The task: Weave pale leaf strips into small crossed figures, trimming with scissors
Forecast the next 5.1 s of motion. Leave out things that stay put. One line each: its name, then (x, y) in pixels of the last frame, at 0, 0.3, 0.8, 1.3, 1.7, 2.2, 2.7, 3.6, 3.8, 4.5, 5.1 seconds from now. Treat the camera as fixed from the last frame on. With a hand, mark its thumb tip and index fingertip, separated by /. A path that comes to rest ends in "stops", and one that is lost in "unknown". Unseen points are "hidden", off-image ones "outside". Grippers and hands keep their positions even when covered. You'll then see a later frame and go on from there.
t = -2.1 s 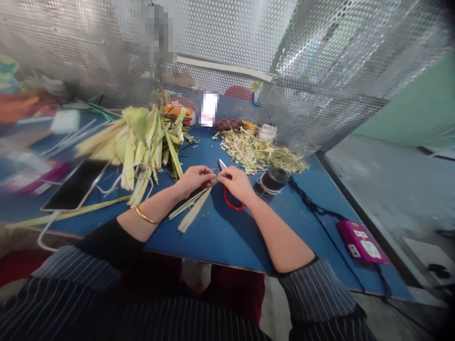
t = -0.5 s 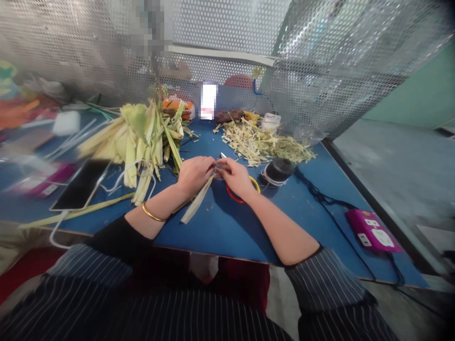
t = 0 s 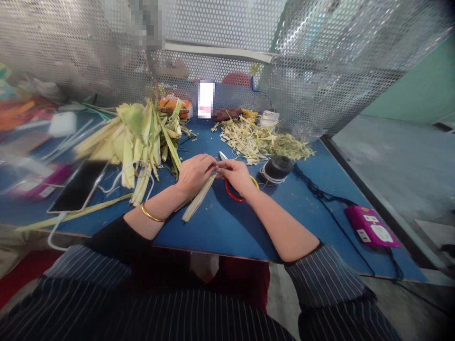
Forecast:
tied bunch of pale leaf strips: (205, 187) (206, 186) (207, 185) (204, 180) (205, 184) (203, 186) (202, 179) (191, 158) (187, 155) (179, 146) (183, 147)
scissors with red and yellow handles: (232, 177) (232, 177) (232, 177) (232, 177) (232, 177) (232, 177) (232, 177) (231, 175) (231, 169) (220, 165) (215, 170)
left hand: (215, 167)/(215, 167) (215, 166)/(215, 167) (213, 165)/(213, 166) (211, 163)/(208, 166) (215, 163)/(211, 165) (212, 163)/(211, 164) (220, 166)/(216, 169) (206, 152)/(200, 159) (202, 150)/(199, 155) (188, 142)/(188, 147) (189, 147)/(191, 150)
right hand: (215, 169)/(215, 167) (218, 167)/(217, 169) (220, 166)/(219, 168) (222, 161)/(223, 162) (218, 164)/(219, 167) (213, 169)/(212, 168) (223, 159)/(222, 161) (238, 186)/(239, 176) (236, 179)/(238, 168) (235, 148)/(210, 167) (226, 153)/(204, 173)

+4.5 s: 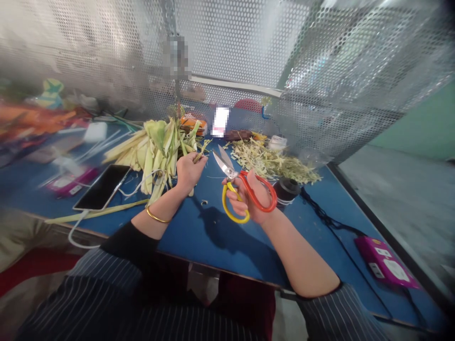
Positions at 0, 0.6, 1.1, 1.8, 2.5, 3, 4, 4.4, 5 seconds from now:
tied bunch of pale leaf strips: (197, 160) (200, 162) (202, 162) (205, 178) (215, 191) (227, 185) (233, 185) (226, 180) (234, 187)
scissors with red and yellow handles: (237, 181) (233, 186) (234, 187) (228, 194) stops
left hand: (206, 157)/(204, 162) (205, 162)/(207, 165) (208, 162)/(207, 168) (223, 169)/(215, 173) (220, 174)/(228, 178) (223, 167)/(230, 169) (227, 186)/(230, 185) (221, 183)/(224, 181) (225, 186)/(226, 184)
right hand: (249, 167)/(225, 182) (241, 171)/(219, 187) (236, 174)/(220, 188) (226, 191)/(228, 190) (252, 165)/(247, 170) (227, 185)/(228, 189) (243, 174)/(242, 171) (232, 183)/(233, 179) (235, 184)/(232, 178)

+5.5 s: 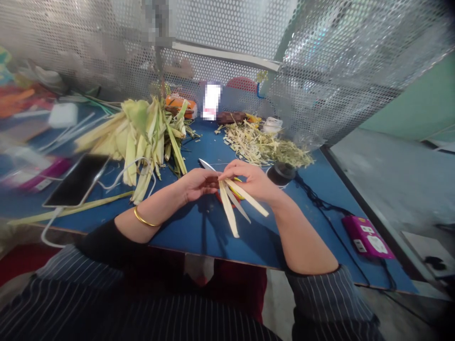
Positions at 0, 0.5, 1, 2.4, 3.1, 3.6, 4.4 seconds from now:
tied bunch of pale leaf strips: (226, 187) (225, 188) (229, 182) (211, 176) (206, 169) (225, 179) (207, 169)
left hand: (222, 177)/(226, 177) (225, 175)/(224, 179) (236, 188)/(236, 191) (220, 164)/(222, 166) (216, 158)/(220, 160) (231, 184)/(231, 184) (218, 158)/(221, 161)
right hand: (227, 182)/(218, 181) (224, 181)/(219, 183) (227, 168)/(229, 170) (233, 170)/(229, 171) (225, 169)/(229, 181) (228, 166)/(230, 172) (210, 184)/(215, 195)

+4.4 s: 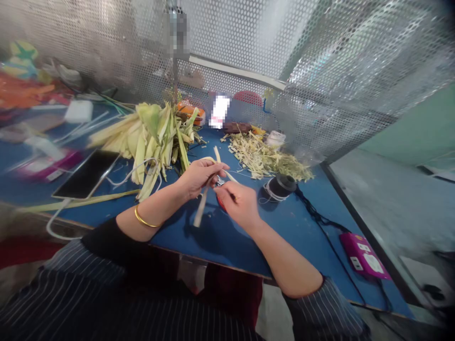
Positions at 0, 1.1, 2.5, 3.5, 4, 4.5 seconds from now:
tied bunch of pale leaf strips: (214, 174) (230, 192) (232, 177) (232, 177) (218, 175) (230, 176)
left hand: (225, 165)/(228, 168) (237, 201)/(235, 208) (233, 176)/(236, 182) (235, 177)/(236, 175) (227, 170)/(228, 169) (232, 185)/(231, 188)
right hand: (216, 189)/(220, 200) (226, 179)/(229, 185) (240, 170)/(238, 175) (237, 170)/(232, 183) (229, 187)/(216, 182) (234, 177)/(232, 181)

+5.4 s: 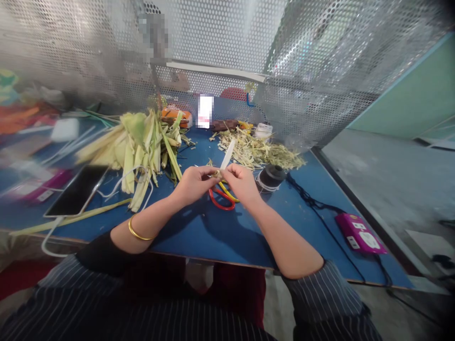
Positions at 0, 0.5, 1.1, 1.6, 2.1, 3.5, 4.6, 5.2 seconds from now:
tied bunch of pale leaf strips: (220, 173) (215, 176) (214, 176) (215, 177) (216, 178) (228, 204) (218, 181) (205, 159)
left hand: (221, 179)/(225, 174) (217, 170)/(216, 174) (217, 175)/(217, 177) (218, 175)/(219, 177) (219, 176)/(220, 177) (233, 213)/(233, 215) (222, 177)/(223, 187) (209, 161)/(213, 158)
right hand: (221, 171)/(227, 180) (228, 177)/(220, 170) (228, 171)/(232, 183) (231, 180)/(234, 191) (231, 179)/(234, 190) (235, 160)/(236, 166) (228, 170)/(227, 176) (260, 154)/(253, 155)

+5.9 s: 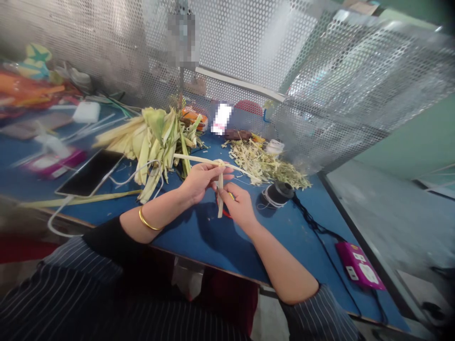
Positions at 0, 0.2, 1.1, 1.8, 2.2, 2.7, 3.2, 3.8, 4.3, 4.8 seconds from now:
tied bunch of pale leaf strips: (220, 167) (220, 167) (226, 176) (226, 178) (227, 180) (226, 178) (223, 177) (229, 185) (228, 191) (232, 198)
left hand: (228, 168)/(230, 170) (226, 166)/(229, 168) (226, 170)/(230, 173) (227, 172)/(233, 177) (229, 174)/(233, 175) (229, 172)/(230, 174) (230, 172)/(231, 174) (236, 184)/(235, 190) (238, 191)/(236, 201) (244, 208)/(243, 213)
right hand: (220, 189)/(221, 200) (222, 186)/(220, 196) (229, 181)/(226, 175) (229, 183)/(226, 179) (231, 182)/(229, 184) (241, 178)/(237, 181) (245, 174)/(247, 174) (237, 178)/(239, 183) (246, 173)/(248, 179) (233, 183)/(233, 186)

